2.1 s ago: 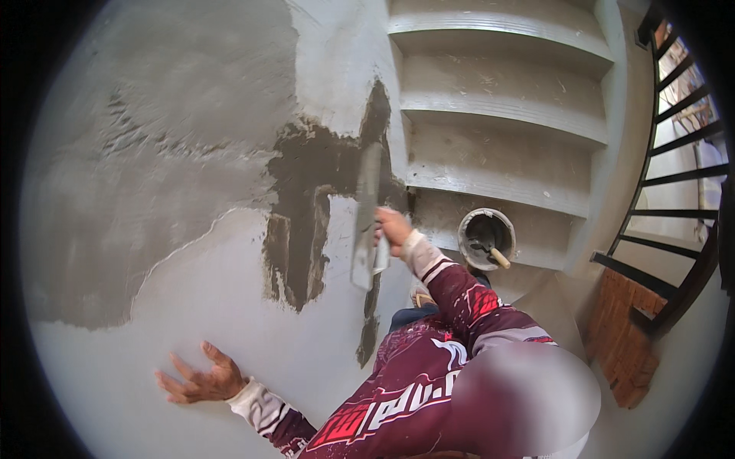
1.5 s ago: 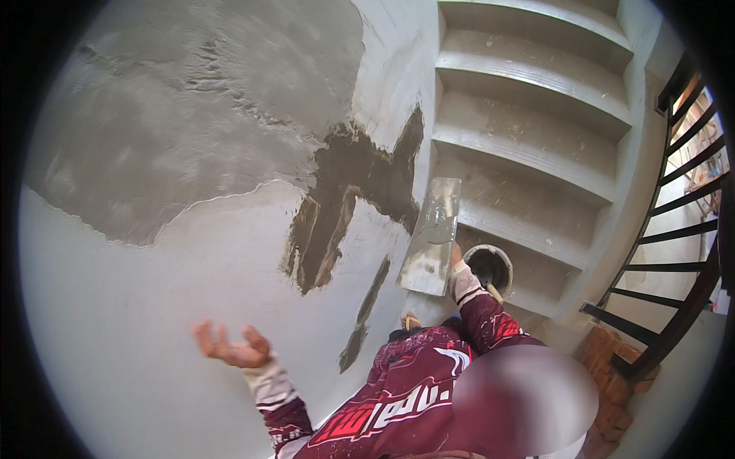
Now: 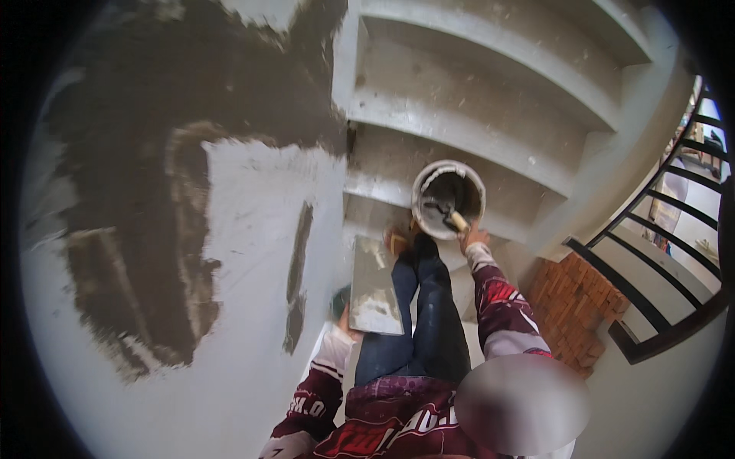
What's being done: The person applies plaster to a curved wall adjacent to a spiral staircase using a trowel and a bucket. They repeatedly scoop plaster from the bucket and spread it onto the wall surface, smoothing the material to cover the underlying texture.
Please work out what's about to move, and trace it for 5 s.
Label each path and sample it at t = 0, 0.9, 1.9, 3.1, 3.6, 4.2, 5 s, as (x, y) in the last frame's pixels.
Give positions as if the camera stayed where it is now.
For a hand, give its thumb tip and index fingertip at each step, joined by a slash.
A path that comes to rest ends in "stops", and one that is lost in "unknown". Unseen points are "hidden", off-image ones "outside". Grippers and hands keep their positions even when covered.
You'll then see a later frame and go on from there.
rectangular steel plastering trowel: (374, 287) (414, 264) (424, 255) (435, 253) (435, 245) (425, 234) (432, 242)
small wooden-handled trowel: (451, 217) (463, 236) (487, 265) (474, 263) (481, 264) (472, 249) (496, 268)
left hand: (357, 299)/(366, 293) (396, 263)/(407, 260) (403, 252)/(415, 252) (426, 249)/(441, 250) (426, 244)/(440, 244) (412, 238)/(422, 239) (422, 249)/(411, 233)
right hand: (456, 238)/(469, 221) (481, 264)/(479, 258) (496, 278)/(483, 271) (475, 287)/(483, 268) (490, 294)/(493, 276) (491, 280)/(487, 258) (501, 291)/(503, 269)

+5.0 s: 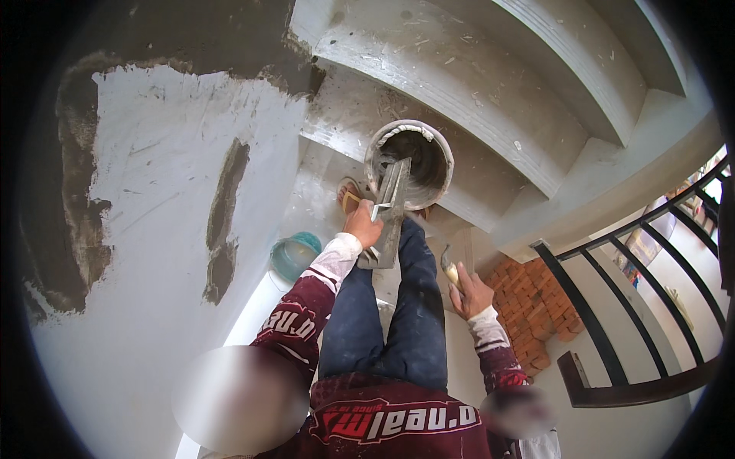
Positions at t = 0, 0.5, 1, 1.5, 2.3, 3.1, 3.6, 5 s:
rectangular steel plastering trowel: (388, 213) (381, 215) (363, 245) (343, 247) (348, 199) (374, 195) (350, 198) (334, 219)
small wooden-handled trowel: (449, 262) (426, 232) (424, 178) (399, 175) (397, 190) (398, 206) (424, 203) (411, 185)
left hand: (375, 218)/(367, 198) (371, 224)/(363, 202) (351, 257)/(351, 244) (326, 261)/(340, 258) (332, 215)/(345, 214) (316, 235)/(332, 226) (310, 232)/(331, 224) (294, 250)/(321, 244)
right hand: (453, 287)/(460, 264) (449, 268)/(447, 249) (427, 199)/(437, 188) (419, 191)/(426, 185) (435, 222)/(433, 223) (436, 253)/(441, 235) (445, 253)/(455, 233) (425, 200)/(432, 199)

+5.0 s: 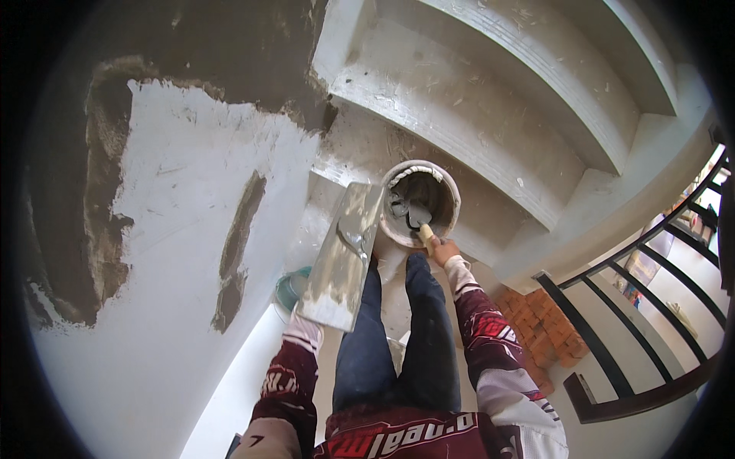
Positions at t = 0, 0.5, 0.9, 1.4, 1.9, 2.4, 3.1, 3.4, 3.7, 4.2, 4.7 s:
rectangular steel plastering trowel: (343, 257) (318, 293) (311, 295) (306, 308) (306, 217) (392, 88) hidden hidden hidden outside outside
white plaster bucket: (418, 203) (410, 204) (491, 235) (522, 133) (561, 74) stops
small wooden-handled trowel: (421, 225) (462, 193) (512, 152) stops
left hand: (305, 287)/(330, 281) (298, 314)/(326, 306) (295, 328)/(326, 313) (275, 364)/(304, 340) (241, 267)/(294, 237) (251, 260)/(302, 256) unknown
right hand: (427, 238)/(434, 236) (418, 194)/(417, 196) (493, 186)/(491, 193) (523, 117)/(519, 116) (392, 207)/(347, 165) (431, 107)/(398, 60) unknown

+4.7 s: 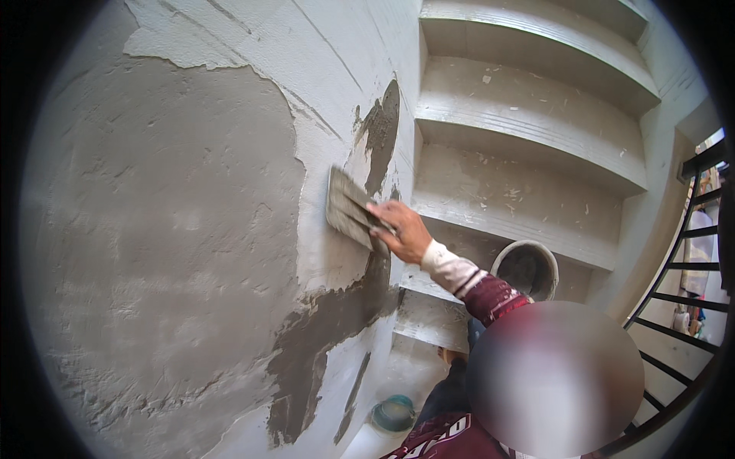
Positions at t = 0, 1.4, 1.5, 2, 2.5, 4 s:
rectangular steel plastering trowel: (354, 211) (349, 284) (382, 253) (348, 258) (409, 96) (414, 110)
right hand: (379, 223)/(373, 195) (368, 296)/(360, 271) (383, 247)/(382, 224) (363, 268)/(361, 241) (412, 101)/(409, 88) (416, 114)/(412, 102)

